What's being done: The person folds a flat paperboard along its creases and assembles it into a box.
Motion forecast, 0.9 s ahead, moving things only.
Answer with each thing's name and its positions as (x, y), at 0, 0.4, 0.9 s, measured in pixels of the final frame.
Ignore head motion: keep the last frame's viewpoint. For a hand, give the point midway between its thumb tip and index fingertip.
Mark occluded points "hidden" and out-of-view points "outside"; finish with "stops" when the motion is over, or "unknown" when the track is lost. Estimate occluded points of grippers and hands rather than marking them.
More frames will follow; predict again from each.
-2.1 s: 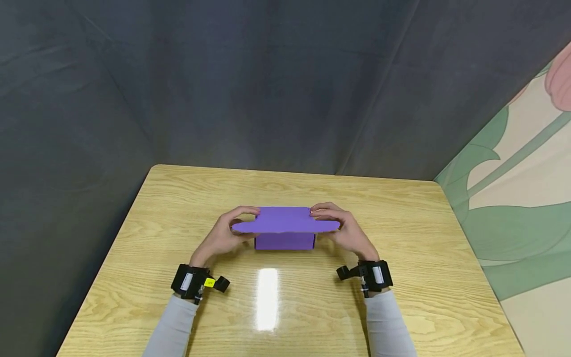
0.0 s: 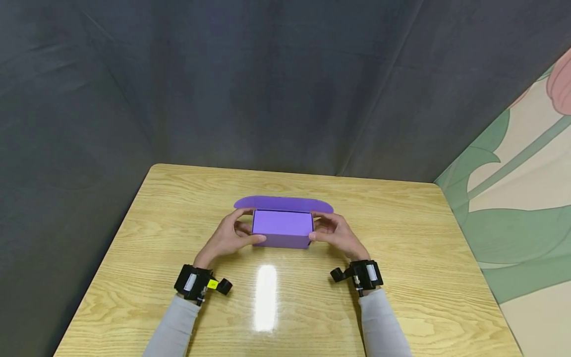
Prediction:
left hand: (266, 223) (267, 225) (255, 216)

